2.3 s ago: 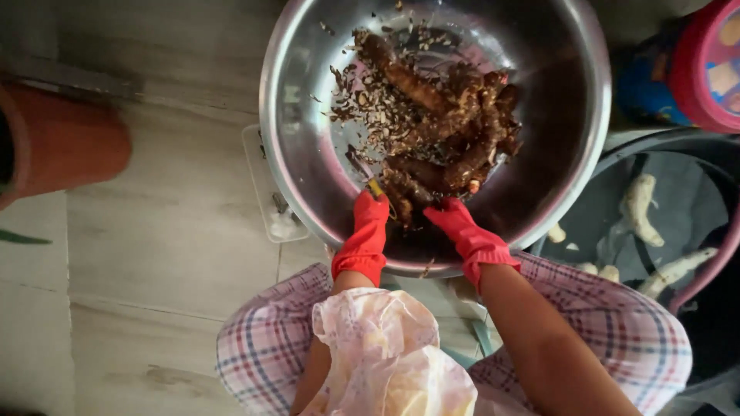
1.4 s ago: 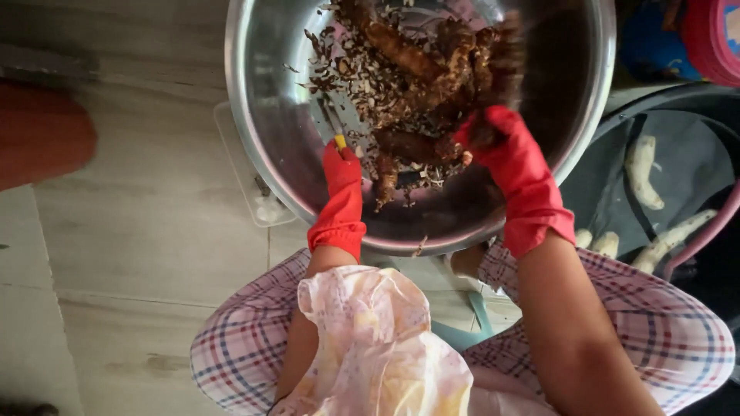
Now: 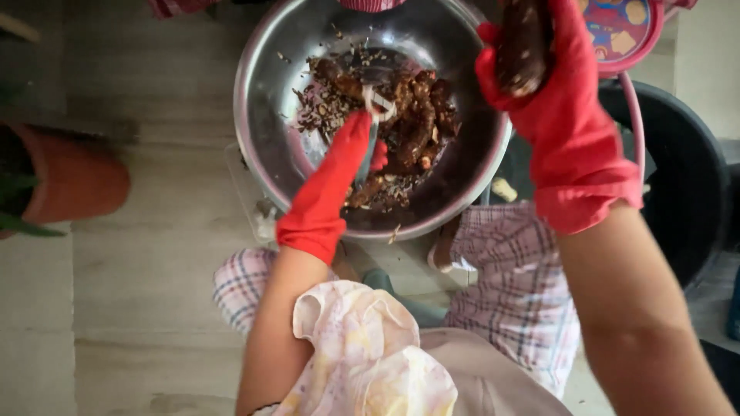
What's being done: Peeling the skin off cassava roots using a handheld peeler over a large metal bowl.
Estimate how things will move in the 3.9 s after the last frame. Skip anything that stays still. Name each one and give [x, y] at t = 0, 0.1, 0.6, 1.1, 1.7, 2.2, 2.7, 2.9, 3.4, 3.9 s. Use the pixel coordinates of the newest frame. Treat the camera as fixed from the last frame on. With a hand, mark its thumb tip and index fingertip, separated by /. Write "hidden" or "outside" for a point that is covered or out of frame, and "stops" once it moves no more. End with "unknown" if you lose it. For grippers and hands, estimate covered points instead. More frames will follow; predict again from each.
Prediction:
long brown cassava root: [523, 40] [521, 38] [467, 30] [474, 12] [460, 20] [452, 44] [457, 44] [435, 58] [460, 36] [447, 58]
black-handled Y-shaped peeler: [372, 127] [379, 94] [436, 81] [427, 69] [429, 77] [426, 89] [433, 99] [401, 18] [430, 89] [416, 47]
left hand: [367, 120]/[376, 123] [374, 105]/[374, 87] [418, 126]/[418, 87] [411, 138]/[399, 81] [415, 126]/[406, 83] [413, 123]/[411, 96] [418, 137]/[416, 106] [398, 72]/[397, 46] [413, 129]/[413, 99] [409, 89]/[409, 67]
right hand: [558, 2]/outside [549, 5]/[524, 2] [468, 51]/[461, 30] [502, 12]/[461, 4] [479, 21]/[452, 23] [477, 27]/[449, 52] [472, 16]/[458, 39] [450, 39]/[437, 57] [475, 19]/[465, 36] [469, 39]/[457, 54]

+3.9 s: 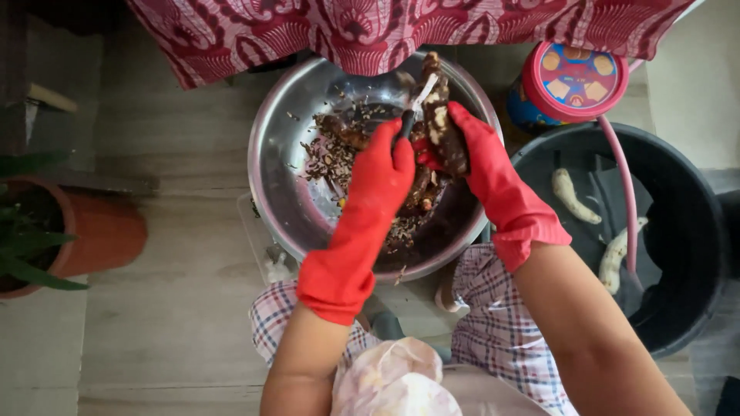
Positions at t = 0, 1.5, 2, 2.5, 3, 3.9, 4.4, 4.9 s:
long brown cassava root: [441, 116] [423, 149] [422, 200] [418, 215] [430, 210] [423, 224] [416, 231] [424, 226]
black-handled Y-shaped peeler: [412, 112] [404, 127] [398, 175] [396, 187] [404, 197] [408, 219] [390, 210] [394, 208]
left hand: [409, 146]/[407, 126] [406, 165]/[400, 137] [400, 204]/[394, 186] [399, 210]/[392, 196] [399, 215]/[395, 204] [411, 242]/[408, 230] [395, 232]/[390, 221] [397, 227]/[392, 218]
right hand: [458, 100]/[449, 111] [436, 134]/[423, 152] [427, 191]/[419, 188] [426, 200]/[414, 213] [440, 189]/[419, 209] [426, 209]/[415, 214] [424, 216]/[423, 212] [434, 211]/[415, 217]

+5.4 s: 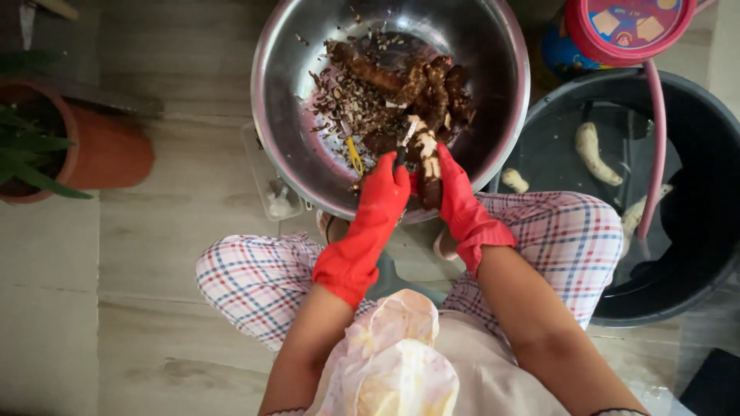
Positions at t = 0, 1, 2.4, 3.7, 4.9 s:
long brown cassava root: [428, 162] [426, 152] [430, 153] [436, 141] [436, 134]
black-handled Y-shaped peeler: [402, 146] [418, 159] [413, 146] [420, 182] [423, 156]
left hand: [401, 172]/[398, 158] [408, 184]/[406, 168] [407, 170]/[404, 159] [412, 205]/[411, 186] [419, 177]/[414, 161]
right hand: [440, 151]/[426, 158] [444, 147]/[431, 155] [443, 142]/[432, 147] [446, 133]/[430, 146] [455, 134]/[439, 142]

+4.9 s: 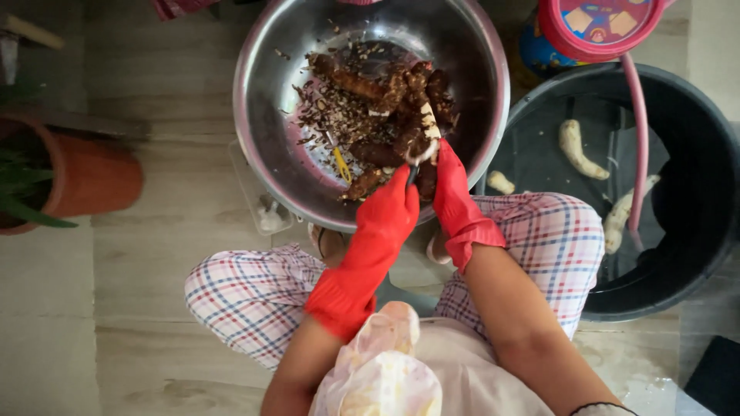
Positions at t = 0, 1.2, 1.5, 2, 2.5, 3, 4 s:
long brown cassava root: [429, 141] [421, 149] [424, 152] [431, 164] [451, 194] [441, 173] [419, 125]
black-handled Y-shaped peeler: [416, 164] [399, 150] [409, 172] [409, 171] [390, 205] stops
yellow-handled metal peeler: [336, 153] [336, 153] [336, 153] [336, 153] [344, 147] [344, 164] [361, 208]
left hand: [413, 184]/[408, 169] [397, 175]/[394, 157] [403, 190]/[400, 175] [406, 181]/[402, 175] [377, 187]/[368, 176] [358, 184]/[354, 180] [389, 180]/[378, 129]
right hand: [447, 141]/[432, 149] [434, 140]/[422, 158] [435, 143]/[425, 156] [438, 155]/[421, 161] [472, 192]/[449, 199] [456, 170]/[431, 180] [431, 108]/[416, 97]

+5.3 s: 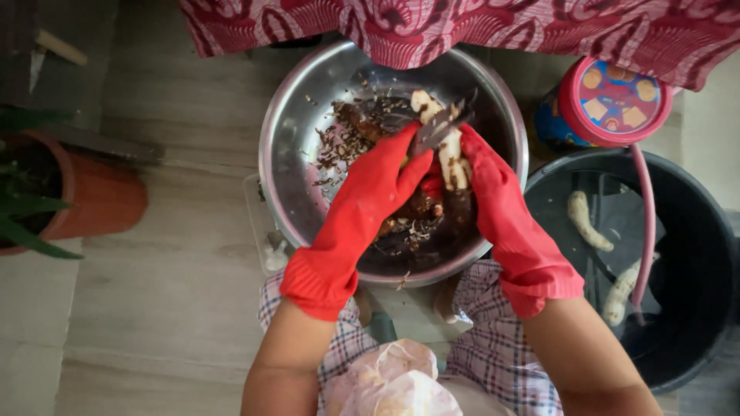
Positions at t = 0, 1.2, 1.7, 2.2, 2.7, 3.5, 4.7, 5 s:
yellow-handled metal peeler: [430, 134] [428, 120] [425, 143] [440, 178] [430, 150] [423, 137] [426, 145] [442, 181]
left hand: [426, 163]/[415, 135] [432, 148]/[414, 116] [425, 170]/[415, 128] [422, 201]/[423, 162] [425, 177]/[413, 141] [427, 155]/[418, 138] [421, 153]/[422, 133] [418, 207]/[422, 166]
right hand: [457, 147]/[444, 129] [454, 144]/[437, 136] [460, 140]/[439, 152] [471, 127]/[446, 144] [456, 139]/[445, 141] [460, 144]/[438, 149] [463, 139]/[439, 154] [461, 142]/[448, 142]

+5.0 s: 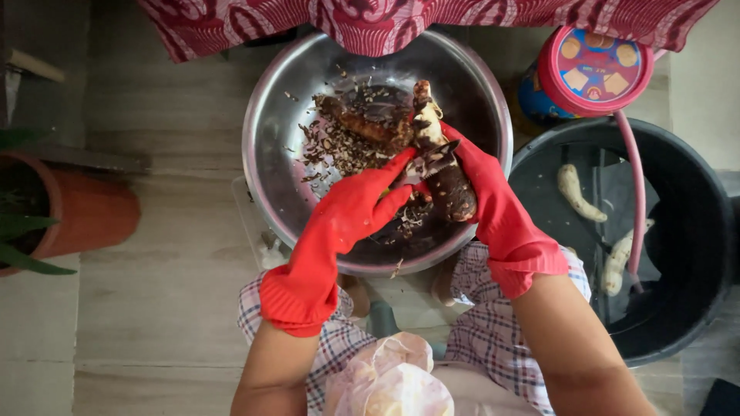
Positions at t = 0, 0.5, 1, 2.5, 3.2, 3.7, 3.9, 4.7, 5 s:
long brown cassava root: [441, 150] [442, 153] [449, 147] [439, 164] [441, 162] [434, 172] [444, 163] [438, 175] [431, 180]
yellow-handled metal peeler: [420, 168] [425, 145] [410, 135] [423, 142] [415, 163] [411, 145] [418, 176] [412, 174] [414, 157]
left hand: [406, 196]/[409, 155] [421, 175]/[414, 135] [415, 150]/[414, 130] [427, 172]/[415, 141] [402, 190]/[396, 156] [405, 171]/[410, 134] [408, 202]/[406, 165] [400, 195]/[397, 174] [407, 185]/[399, 149]
right hand: [446, 128]/[434, 129] [441, 133]/[437, 139] [459, 125]/[438, 133] [442, 139]/[430, 142] [447, 136]/[427, 147] [439, 152]/[421, 153] [446, 128]/[439, 140] [448, 151]/[425, 145] [431, 163]/[422, 154]

